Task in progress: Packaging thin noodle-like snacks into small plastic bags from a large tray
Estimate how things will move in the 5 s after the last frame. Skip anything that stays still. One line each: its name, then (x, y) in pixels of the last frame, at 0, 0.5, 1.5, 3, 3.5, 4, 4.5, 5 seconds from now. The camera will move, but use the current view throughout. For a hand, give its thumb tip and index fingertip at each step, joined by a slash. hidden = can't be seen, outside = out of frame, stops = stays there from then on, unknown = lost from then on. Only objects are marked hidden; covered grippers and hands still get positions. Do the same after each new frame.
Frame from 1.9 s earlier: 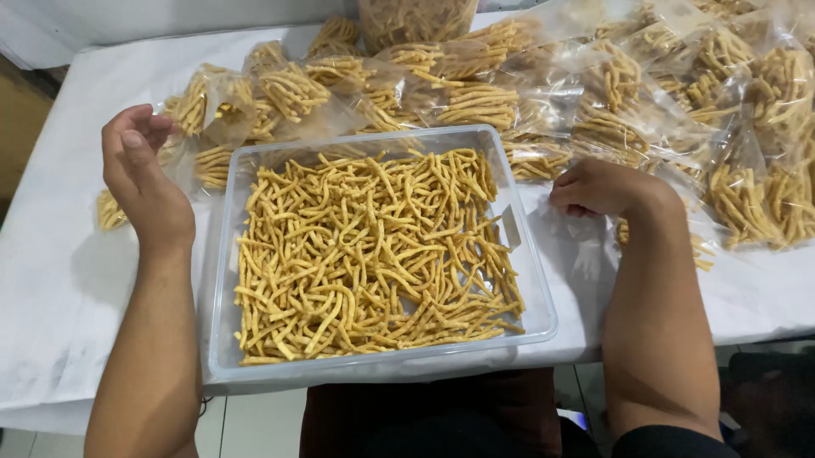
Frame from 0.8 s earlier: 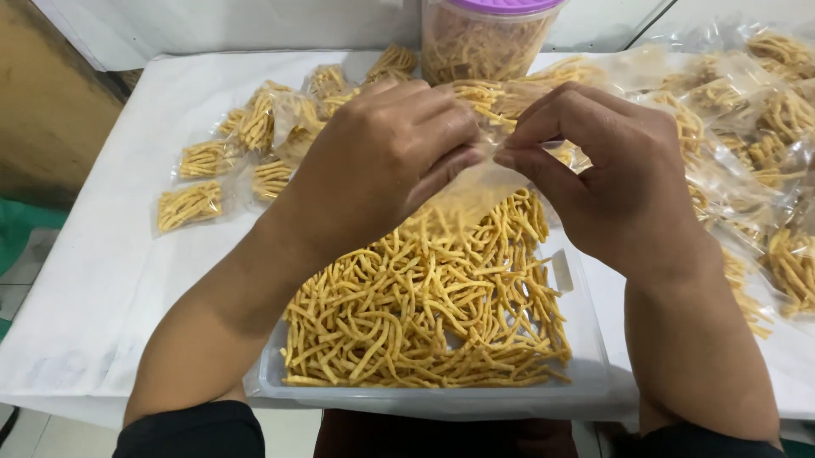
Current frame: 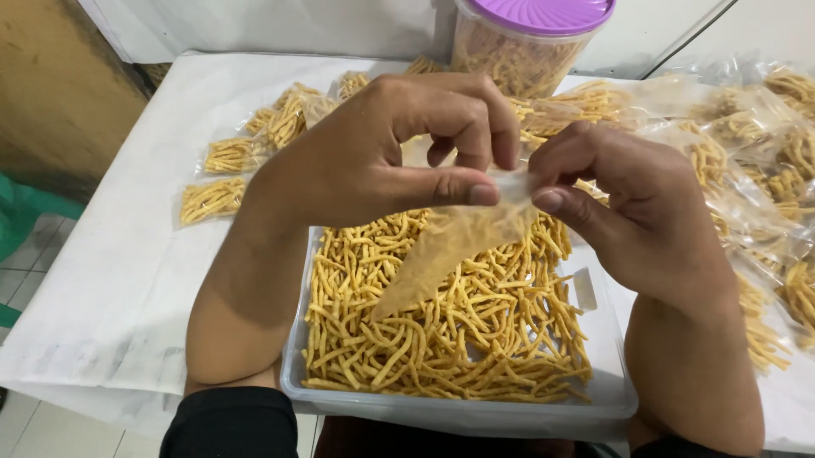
small clear plastic bag: (458, 235) (397, 98) (485, 319) (368, 143) (372, 145) (375, 148) stops
left hand: (501, 198)/(466, 194) (401, 48)/(365, 70) (461, 318)/(452, 362) (414, 210)/(407, 176) (418, 180)/(400, 161) (416, 147)/(387, 139) (410, 121)/(371, 127) (400, 94)/(354, 114)
right hand: (539, 193)/(533, 187) (447, 271)/(455, 264) (458, 233)/(474, 208) (446, 292)/(419, 299) (444, 242)/(432, 192) (401, 299)/(403, 295) (425, 290)/(411, 290) (416, 279)/(408, 273)

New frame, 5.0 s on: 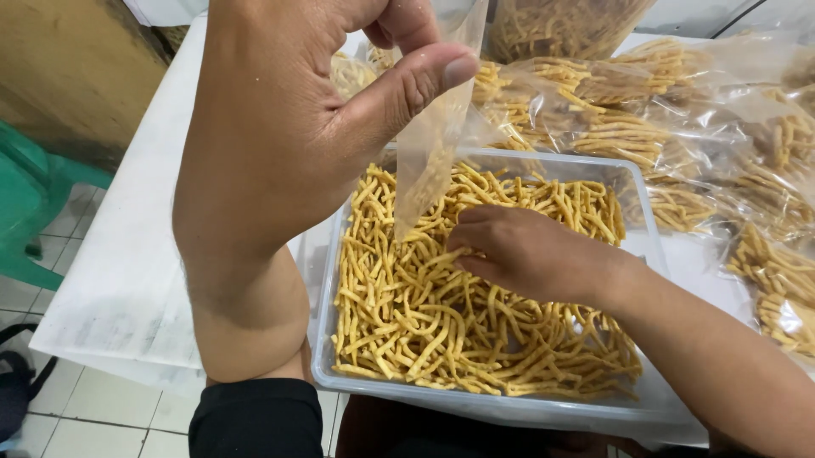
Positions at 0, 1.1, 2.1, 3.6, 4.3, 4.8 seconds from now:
small clear plastic bag: (437, 125) hidden hidden hidden hidden (395, 40)
right hand: (454, 266)/(444, 258) (436, 201)/(453, 214) (448, 225)/(438, 223) (395, 198)/(426, 200) (420, 180)/(427, 203) (456, 188)/(472, 209)

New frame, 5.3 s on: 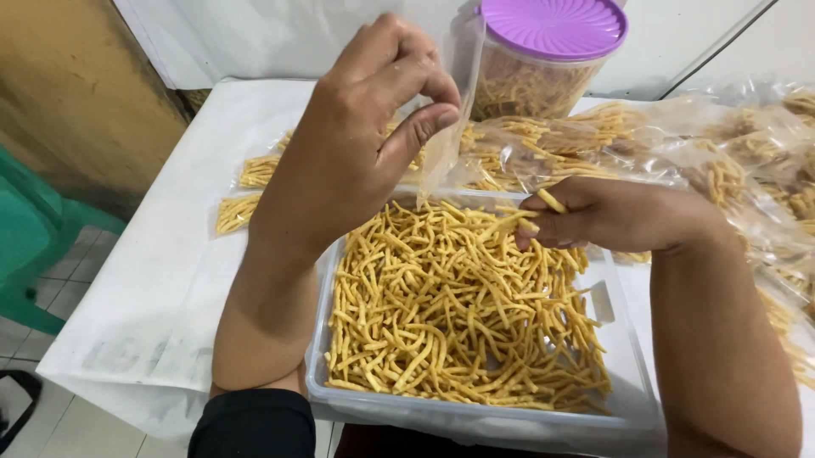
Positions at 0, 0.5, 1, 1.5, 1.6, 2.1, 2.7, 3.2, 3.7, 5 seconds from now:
small clear plastic bag: (450, 121) (515, 214) (539, 240) (546, 246) (549, 246) (553, 247) (520, 218) (465, 225) (459, 215) (454, 230)
handful of yellow snack sticks: (528, 216) (600, 205) (574, 222) (567, 222) (565, 228) (554, 232) (505, 248) (452, 250) (450, 242) hidden
left hand: (464, 106)/(453, 109) (514, 231)/(507, 220) (491, 256)/(512, 259) (541, 268)/(533, 259) (543, 267)/(540, 255) (547, 273)/(547, 261) (522, 222)/(516, 212) (465, 208)/(461, 200) (438, 226)/(442, 215) (445, 244)/(447, 233)
right hand: (523, 235)/(529, 254) (629, 227)/(609, 250) (583, 236)/(637, 252) (562, 235)/(593, 237) (564, 229)/(578, 230) (573, 239)/(557, 213) (628, 179)/(639, 161) (540, 244)/(565, 256) (565, 237)/(581, 259) (489, 193)/(490, 184)

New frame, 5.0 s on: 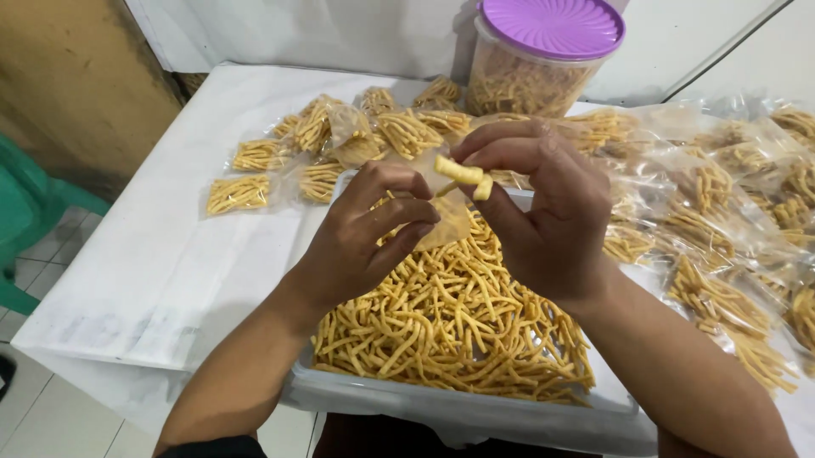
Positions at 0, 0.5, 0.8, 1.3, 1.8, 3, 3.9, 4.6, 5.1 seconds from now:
small clear plastic bag: (439, 210) (425, 211) (432, 200) (414, 184) (491, 203) (513, 176) (505, 186) (488, 193) (473, 203)
handful of yellow snack sticks: hidden hidden hidden (402, 218) (473, 233) hidden hidden hidden hidden
small bunch of yellow snack sticks: (461, 178) (430, 182) (419, 193) (422, 172) hidden hidden hidden hidden hidden
left hand: (430, 224)/(433, 214) (419, 220)/(423, 209) (417, 214)/(421, 205) (416, 145)/(417, 143) (500, 135)/(497, 142) (472, 235)/(484, 205) (470, 255)/(478, 240) (467, 235)/(482, 223) (431, 199)/(472, 165)
right hand: (474, 169)/(475, 161) (437, 197)/(436, 182) (476, 187)/(476, 155) (536, 213)/(531, 206) (493, 271)/(478, 210) (498, 226)/(498, 244) (547, 189)/(554, 152) (526, 161)/(535, 169) (496, 201)/(501, 201)

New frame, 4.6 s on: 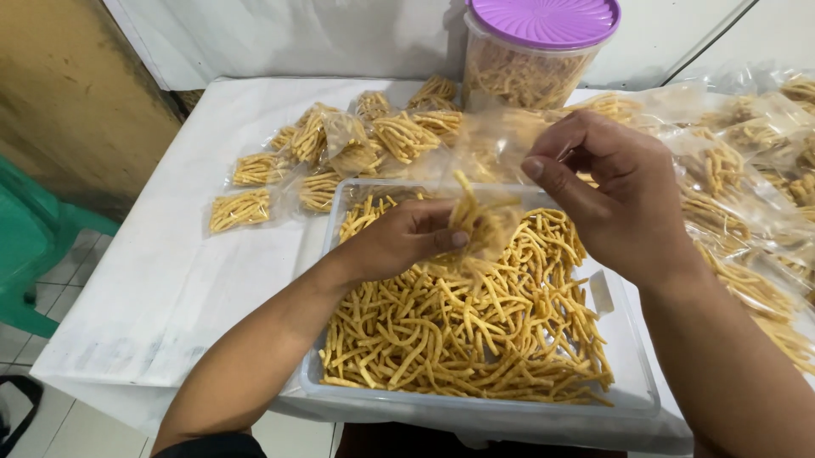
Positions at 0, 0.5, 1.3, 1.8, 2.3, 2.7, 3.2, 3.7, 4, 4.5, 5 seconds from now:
small clear plastic bag: (488, 197) (473, 209) (460, 236) (503, 244) (447, 178) (450, 175) (452, 183) (440, 189) (439, 190) (429, 184) (432, 179)
yellow snack stick: hidden hidden hidden hidden hidden hidden (502, 287) (541, 171) (467, 198) hidden hidden
left hand: (469, 242)/(485, 226) (428, 211)/(470, 169) (461, 230)/(464, 216) (494, 256)/(476, 249) (473, 186)/(454, 171) (453, 197)/(453, 184) (445, 213)/(453, 201) (443, 218)/(446, 217) (446, 217)/(445, 207) (431, 200)/(425, 189) (432, 211)/(430, 197)
right hand: (524, 162)/(535, 170) (496, 205)/(501, 206) (500, 239)/(491, 216) (523, 246)/(526, 242) (509, 279)/(513, 284) (530, 270)/(523, 273) (503, 296)/(506, 294) (599, 164)/(589, 153) (484, 190)/(481, 170) (485, 230)/(473, 218) (500, 205)/(498, 207)

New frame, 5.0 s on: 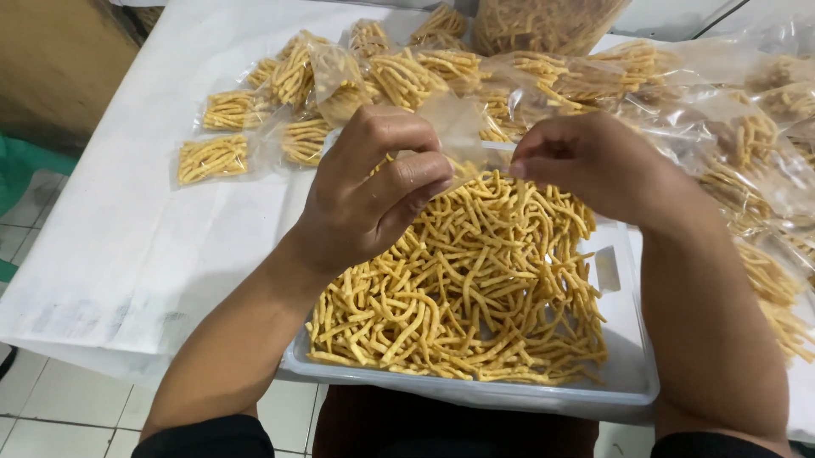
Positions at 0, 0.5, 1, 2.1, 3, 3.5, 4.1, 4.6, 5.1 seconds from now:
small clear plastic bag: (452, 142) (457, 143) (450, 144) (452, 142) (433, 183) (431, 150) stops
yellow snack stick: (520, 186) (490, 143) hidden hidden hidden hidden hidden hidden hidden
pinch of yellow snack sticks: hidden hidden hidden (496, 113) (442, 135) hidden hidden hidden hidden
left hand: (450, 183)/(448, 166) (459, 187)/(461, 172) (441, 162)/(441, 145) (449, 176)/(453, 159) (438, 169)/(444, 149) (411, 149)/(416, 134) (421, 155)/(425, 140) (407, 144)/(413, 130) (410, 147)/(416, 135)
right hand: (517, 171)/(515, 173) (502, 103)/(532, 88) (490, 130)/(493, 145) (505, 96)/(546, 57) (456, 143)/(446, 134) (475, 144)/(487, 163) (497, 79)/(491, 64) (491, 147)/(490, 153) (464, 180)/(482, 183)

